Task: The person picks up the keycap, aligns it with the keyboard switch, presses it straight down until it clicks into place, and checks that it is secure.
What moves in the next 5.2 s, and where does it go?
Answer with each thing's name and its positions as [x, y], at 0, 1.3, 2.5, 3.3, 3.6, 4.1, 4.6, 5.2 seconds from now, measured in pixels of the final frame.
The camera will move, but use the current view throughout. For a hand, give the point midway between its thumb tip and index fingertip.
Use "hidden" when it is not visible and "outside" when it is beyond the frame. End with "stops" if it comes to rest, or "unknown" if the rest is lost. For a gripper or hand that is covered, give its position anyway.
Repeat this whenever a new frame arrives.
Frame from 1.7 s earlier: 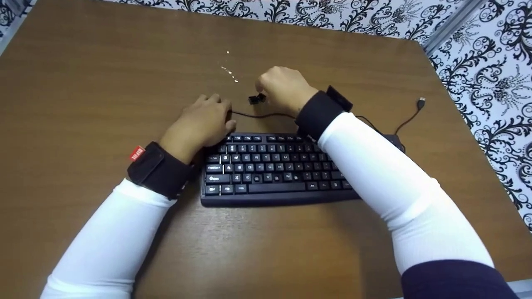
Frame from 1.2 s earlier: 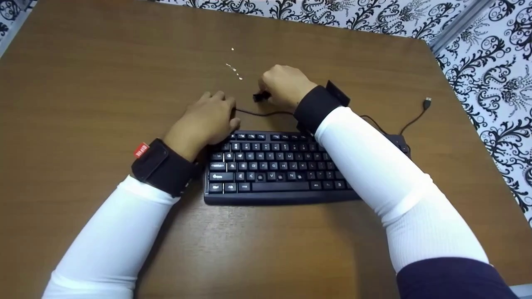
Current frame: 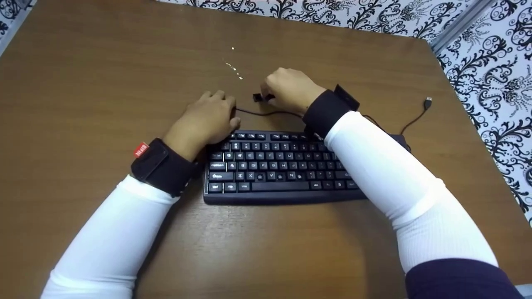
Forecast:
small black keycap: [269, 97] [274, 140] [285, 152] [284, 155] [283, 160] [281, 171] [280, 174] [281, 176]
right hand: [270, 100] [273, 147] [285, 158] [282, 158] [282, 166] [278, 178] [278, 180] [283, 179]

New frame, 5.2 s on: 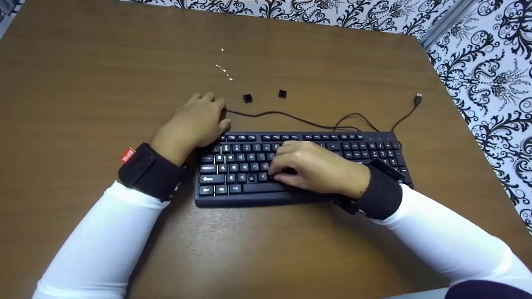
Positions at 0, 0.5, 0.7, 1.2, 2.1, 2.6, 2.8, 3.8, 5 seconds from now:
right hand: [274, 180] [275, 184] [272, 187] [273, 183] [276, 181] [276, 181] [276, 181] [282, 112] [284, 99]

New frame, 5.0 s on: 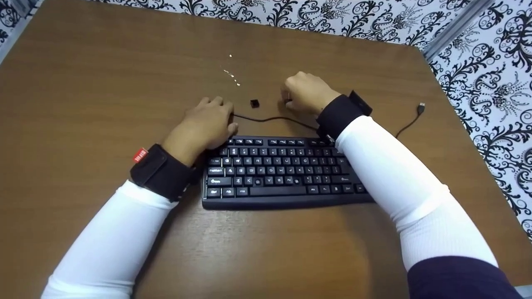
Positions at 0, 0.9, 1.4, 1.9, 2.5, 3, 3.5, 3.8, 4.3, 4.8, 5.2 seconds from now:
small black keycap: [288, 99] [287, 143] [294, 156] [298, 157] [299, 159] [299, 157] [300, 156] [302, 156] [304, 158] [304, 160] [299, 174]
right hand: [290, 105] [286, 148] [293, 161] [300, 163] [298, 165] [296, 164] [297, 163] [303, 158] [303, 161] [302, 166] [297, 179]

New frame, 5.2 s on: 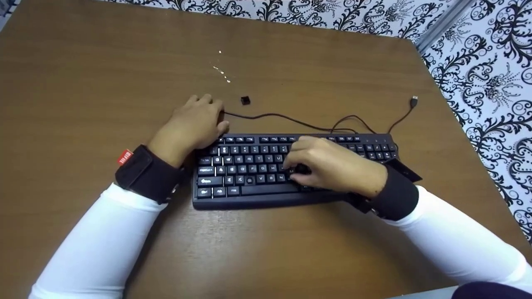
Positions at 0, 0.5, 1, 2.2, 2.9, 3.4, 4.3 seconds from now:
right hand: [289, 176] [289, 180] [289, 181] [293, 182] [289, 182] [259, 122] [251, 103]

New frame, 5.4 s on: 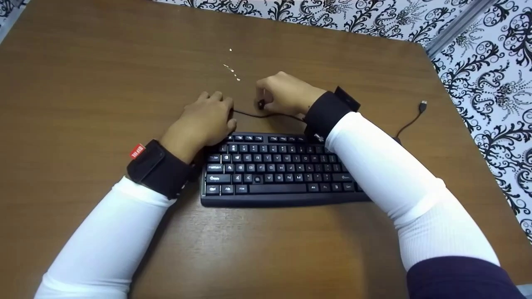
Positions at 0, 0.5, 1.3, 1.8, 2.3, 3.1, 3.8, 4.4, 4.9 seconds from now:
small black keycap: [261, 104] [264, 107] [265, 109] [266, 109] [269, 109] [261, 150] [260, 176] stops
right hand: [265, 107] [269, 111] [271, 113] [271, 110] [275, 110] [257, 155] [258, 180] stops

